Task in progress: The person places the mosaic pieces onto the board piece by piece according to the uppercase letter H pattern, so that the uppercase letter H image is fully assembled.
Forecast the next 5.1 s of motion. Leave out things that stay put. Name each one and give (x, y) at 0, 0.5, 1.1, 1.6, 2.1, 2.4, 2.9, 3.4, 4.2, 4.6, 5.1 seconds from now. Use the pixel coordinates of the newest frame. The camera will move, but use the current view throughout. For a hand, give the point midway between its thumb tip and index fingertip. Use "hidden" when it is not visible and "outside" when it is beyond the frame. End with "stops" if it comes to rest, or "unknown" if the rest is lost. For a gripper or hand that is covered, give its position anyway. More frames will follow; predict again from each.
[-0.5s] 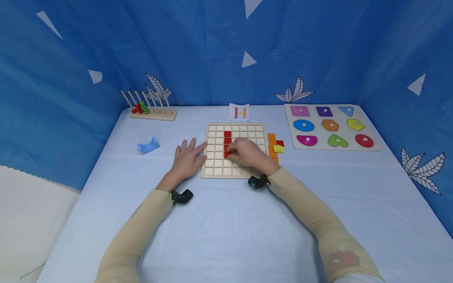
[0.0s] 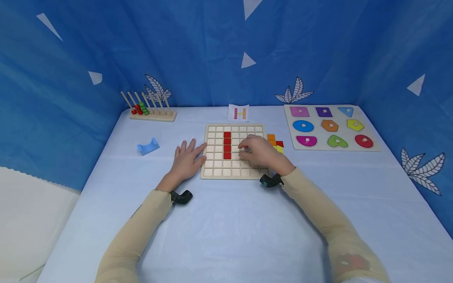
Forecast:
red square tile: (280, 143) (280, 143) (280, 143) (280, 143) (280, 144) (280, 143) (279, 143) (280, 143) (251, 152) (233, 158) (228, 161)
right hand: (239, 153) (257, 150) (271, 145) (279, 142) (280, 142) (279, 145) (279, 145) (279, 145) (248, 155) (231, 161) (225, 163)

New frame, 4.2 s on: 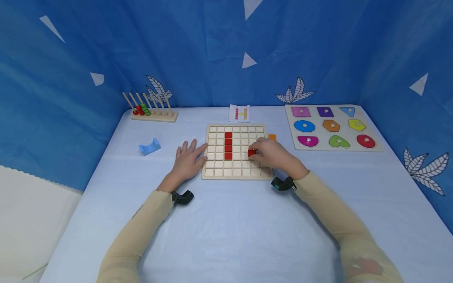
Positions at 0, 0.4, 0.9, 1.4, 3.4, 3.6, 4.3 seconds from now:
red square tile: (252, 153) (234, 159) (229, 161) stops
right hand: (249, 155) (232, 161) (225, 163) (225, 164) (248, 157) (262, 153) (278, 153)

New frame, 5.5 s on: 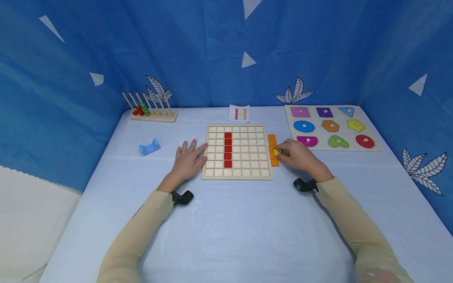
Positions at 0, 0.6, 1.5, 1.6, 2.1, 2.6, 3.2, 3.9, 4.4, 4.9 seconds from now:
yellow square tile: (277, 152) (276, 152) (250, 146) (247, 146) (239, 147) (236, 148) stops
right hand: (277, 153) (276, 153) (248, 149) (245, 148) (237, 148) (234, 149) (234, 149) (235, 149) stops

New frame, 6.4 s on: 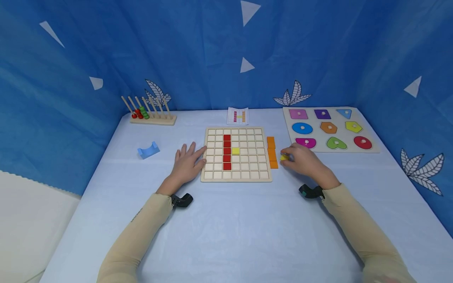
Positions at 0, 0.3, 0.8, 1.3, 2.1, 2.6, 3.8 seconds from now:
yellow square tile: (284, 157) (284, 158) (284, 157) (285, 158) (285, 157) (282, 156) (246, 149)
right hand: (282, 160) (284, 160) (284, 160) (285, 160) (284, 159) (282, 157) (243, 150)

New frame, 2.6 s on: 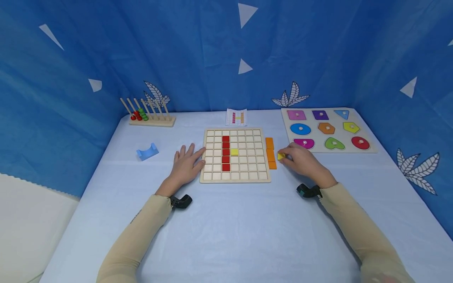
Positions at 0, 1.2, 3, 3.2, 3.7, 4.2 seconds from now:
yellow square tile: (280, 156) (244, 149) (242, 151) stops
right hand: (280, 158) (242, 151) stops

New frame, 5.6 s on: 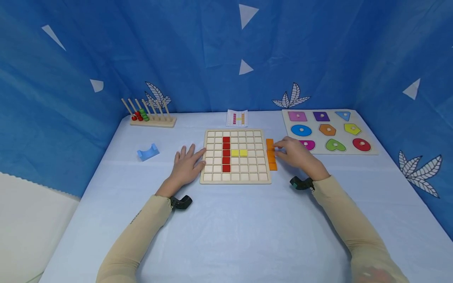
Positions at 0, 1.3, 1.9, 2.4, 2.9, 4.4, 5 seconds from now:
orange square tile: (273, 167) (273, 167) (273, 170) (273, 170) (275, 168) (252, 140) (250, 139)
right hand: (275, 152) (276, 168) (274, 173) (273, 172) (274, 171) (250, 140) (249, 139)

